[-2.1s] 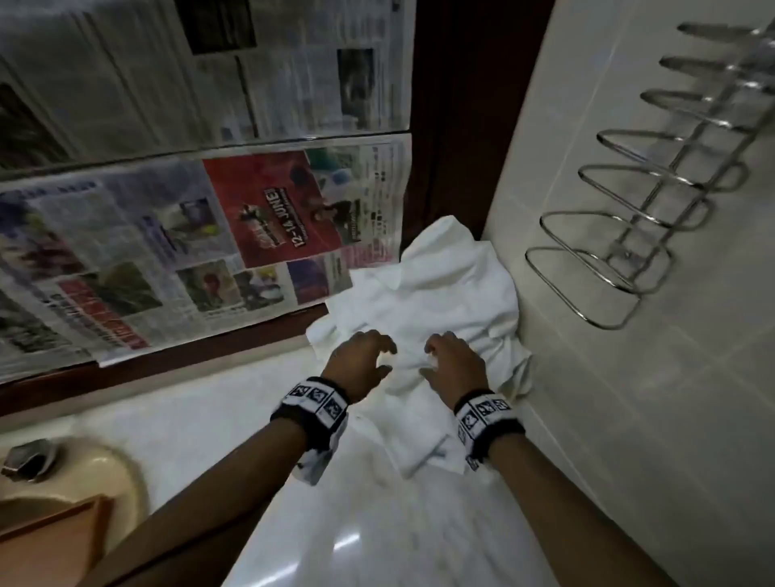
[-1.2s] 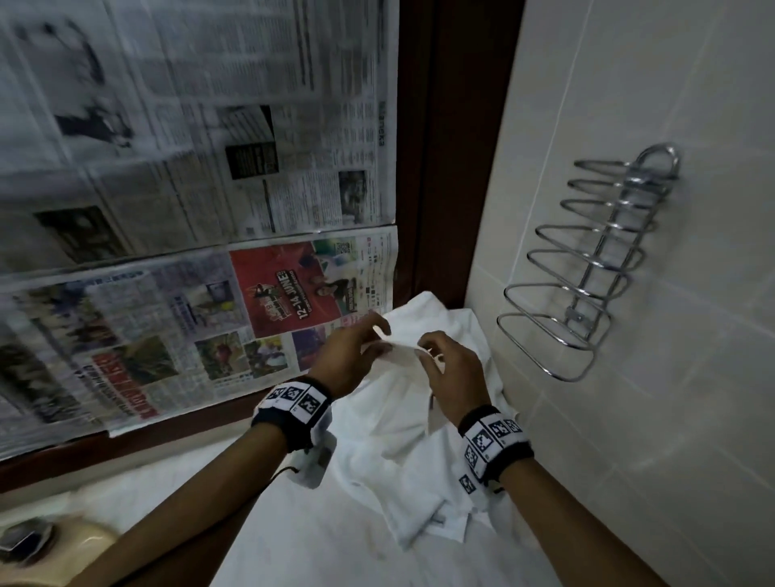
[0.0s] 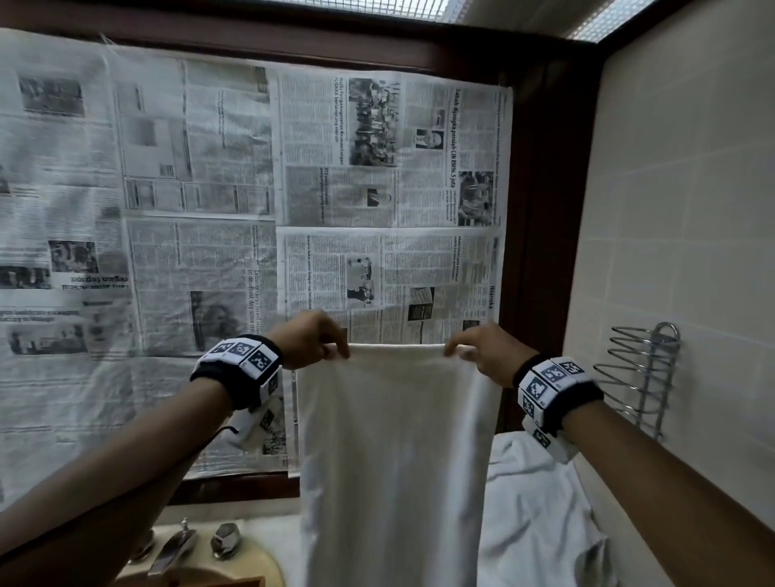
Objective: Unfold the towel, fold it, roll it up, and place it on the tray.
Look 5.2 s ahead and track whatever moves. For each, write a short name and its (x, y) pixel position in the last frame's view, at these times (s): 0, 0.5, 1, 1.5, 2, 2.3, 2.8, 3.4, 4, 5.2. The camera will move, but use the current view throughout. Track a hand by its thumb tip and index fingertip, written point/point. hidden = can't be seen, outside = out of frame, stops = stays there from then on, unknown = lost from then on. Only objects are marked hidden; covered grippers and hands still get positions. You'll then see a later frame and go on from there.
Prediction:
white hand towel: (395, 466) (408, 474) (408, 462) (408, 458) (390, 451) (387, 442) (394, 429) (388, 433) (471, 480) outside
left hand: (335, 352)/(348, 354) (341, 346)/(353, 352) (394, 341)/(408, 339) (417, 364)/(408, 360) (369, 335)/(370, 337) (342, 311)/(347, 313) (327, 276)/(336, 279) (327, 276)/(350, 280) (393, 295)/(394, 277) (341, 524)/(343, 521)
right hand: (478, 354)/(449, 359) (464, 358)/(464, 359) (448, 337)/(420, 341) (415, 353)/(414, 353) (429, 361)/(437, 351) (421, 319)/(428, 316) (416, 279)/(424, 272) (428, 276)/(438, 282) (508, 268)/(501, 286) (401, 506)/(406, 509)

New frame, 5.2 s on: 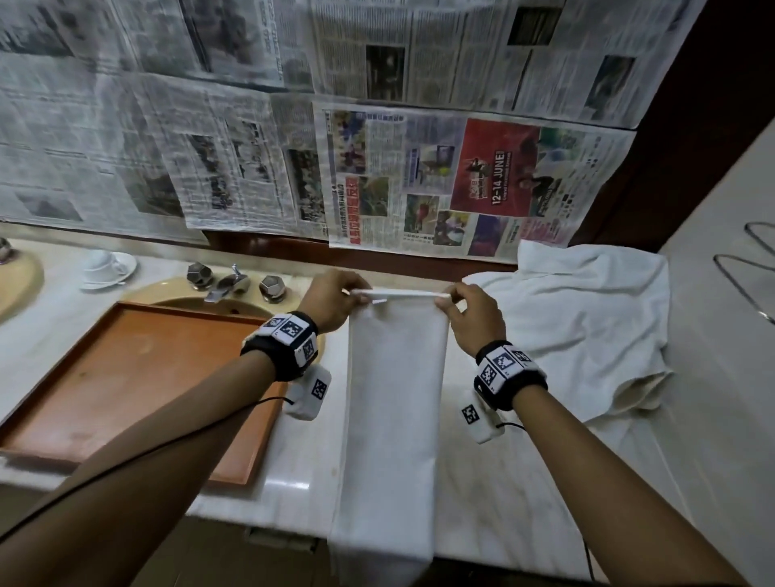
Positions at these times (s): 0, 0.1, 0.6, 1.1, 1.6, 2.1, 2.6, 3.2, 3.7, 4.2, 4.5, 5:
white hand towel: (392, 436) (391, 427) (393, 374) (388, 395) (387, 419) (389, 419) (391, 384) (390, 376) (390, 376) (389, 386) (387, 394) (386, 398)
left hand: (368, 299)/(370, 297) (365, 309)/(367, 307) (373, 285)/(378, 285) (373, 312)/(378, 311) (381, 362)/(387, 344) (388, 387)/(385, 352) (392, 331)/(389, 307) (392, 330)/(391, 311) (387, 340)/(386, 321) (379, 353)/(379, 332) (378, 374)/(383, 351) (370, 393)/(369, 367)
right hand: (439, 296)/(444, 299) (431, 307)/(436, 310) (426, 287)/(430, 290) (434, 322)/(430, 318) (411, 374)/(406, 350) (402, 385)/(416, 361) (407, 340)/(417, 314) (406, 331)/(411, 317) (404, 345)/(413, 331) (409, 357)/(419, 345) (406, 379)/(416, 362) (407, 403)/(419, 384)

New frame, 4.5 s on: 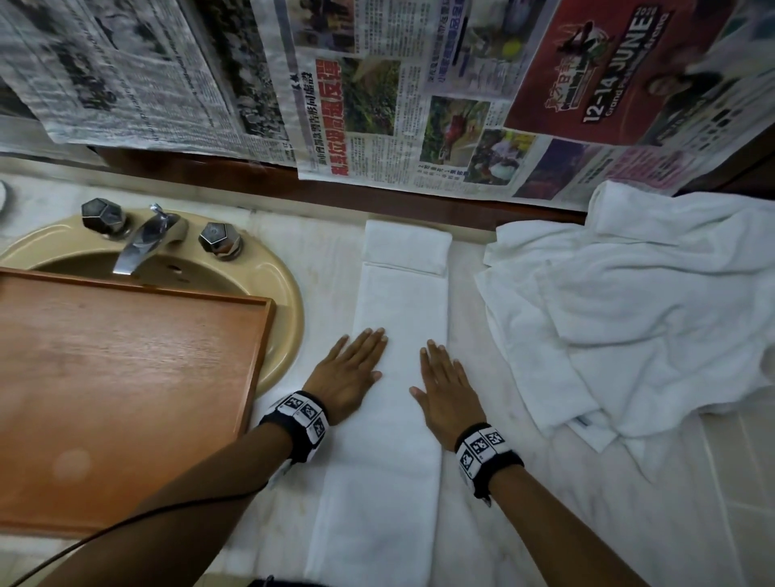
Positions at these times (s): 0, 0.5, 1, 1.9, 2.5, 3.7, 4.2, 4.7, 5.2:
white hand towel: (390, 399) (388, 406) (391, 414) (394, 424) (391, 439) stops
left hand: (377, 370)/(383, 337) (368, 402)/(366, 363) (376, 448)/(373, 404) (376, 563)/(377, 509) outside/(357, 564) (328, 561)/(334, 560) (336, 582)/(343, 552) (320, 564)/(326, 564) (326, 540)/(334, 536)
right hand: (415, 385)/(426, 351) (416, 417)/(430, 380) (411, 468)/(423, 419) (395, 565)/(402, 515) outside/(424, 561) (424, 578)/(430, 576) outside/(416, 573) (411, 573)/(414, 555) (427, 554)/(427, 562)

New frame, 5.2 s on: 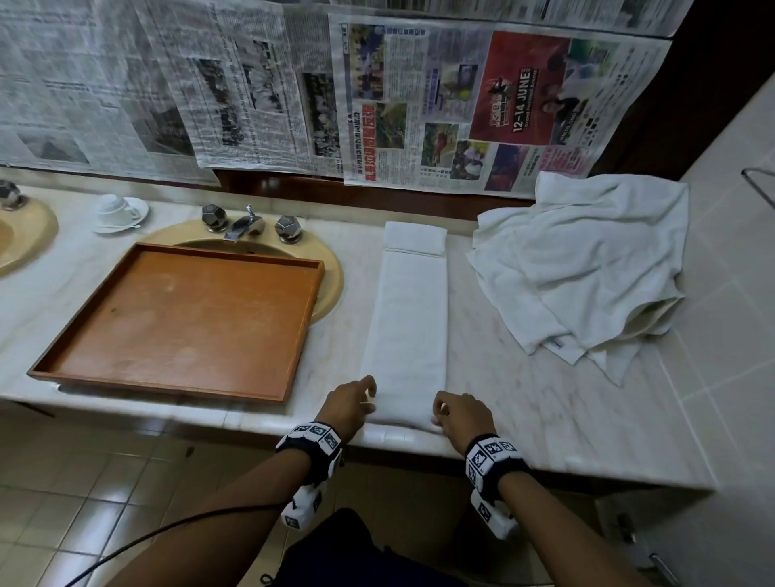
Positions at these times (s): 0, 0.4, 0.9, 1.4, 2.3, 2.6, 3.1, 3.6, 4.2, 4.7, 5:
white hand towel: (409, 327) (409, 326) (409, 327) (412, 323) (409, 334) (411, 330) (409, 328) (406, 340) stops
left hand: (364, 405)/(370, 399) (370, 439)/(368, 423) (380, 413)/(371, 412) (369, 395)/(374, 393) (372, 404)/(375, 396) (372, 395)/(375, 394) (369, 430)/(375, 405) (374, 399)/(377, 384) (376, 408)/(376, 383) (371, 406)/(373, 387) (371, 393)/(370, 373)
right hand: (440, 416)/(440, 416) (428, 430)/(433, 419) (438, 419)/(433, 412) (450, 403)/(443, 406) (441, 415)/(439, 407) (446, 402)/(446, 406) (441, 427)/(439, 410) (442, 405)/(442, 399) (428, 423)/(438, 404) (437, 411)/(437, 401) (438, 392)/(448, 385)

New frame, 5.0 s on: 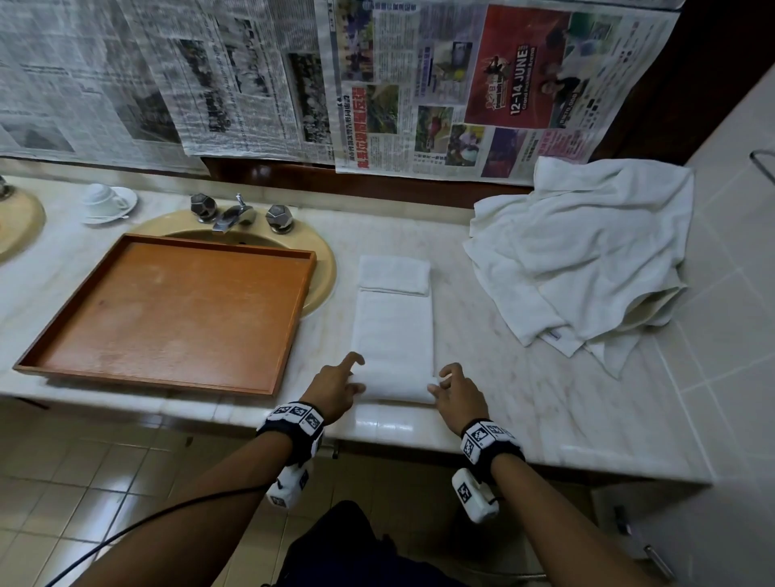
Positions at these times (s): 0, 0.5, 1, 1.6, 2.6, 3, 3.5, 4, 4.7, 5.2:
white hand towel: (395, 334) (395, 334) (395, 345) (397, 337) (394, 354) (395, 346) (395, 345) (395, 364) (400, 362) (395, 383)
left hand: (361, 387)/(361, 367) (367, 400)/(361, 370) (365, 399)/(362, 382) (365, 364)/(364, 354) (364, 393)/(361, 368) (368, 358)/(355, 340) (366, 377)/(367, 350) (367, 378)/(366, 362) (386, 389)/(401, 364) (375, 412)/(391, 388)
right hand: (430, 386)/(441, 378) (424, 410)/(430, 385) (430, 403)/(430, 385) (434, 370)/(441, 362) (429, 388)/(428, 376) (431, 358)/(435, 356) (423, 385)/(429, 355) (430, 380)/(435, 368) (428, 372)/(433, 364) (428, 386)/(420, 380)

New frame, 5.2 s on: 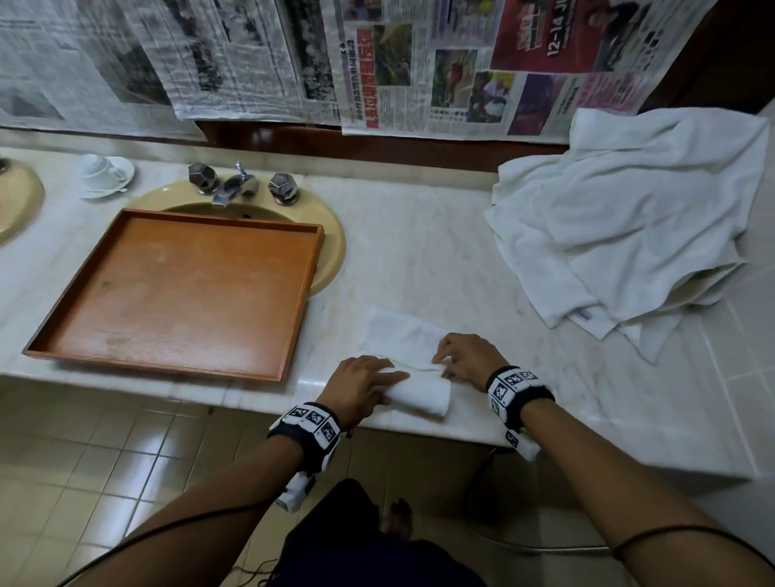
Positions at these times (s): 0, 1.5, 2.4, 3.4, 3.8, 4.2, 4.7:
white hand towel: (409, 369) (420, 344) (417, 333) (414, 329) (415, 340) (417, 333) (418, 329)
left hand: (388, 400)/(405, 375) (401, 372)/(408, 349) (384, 350)/(389, 327) (384, 352)/(385, 320) (385, 345)/(383, 330) (387, 337)/(387, 330) (379, 364)/(386, 331)
right hand: (444, 372)/(435, 365) (431, 384)/(434, 361) (448, 362)/(452, 348) (443, 367)/(451, 338) (447, 356)/(455, 340) (453, 347)/(452, 337) (443, 371)/(451, 335)

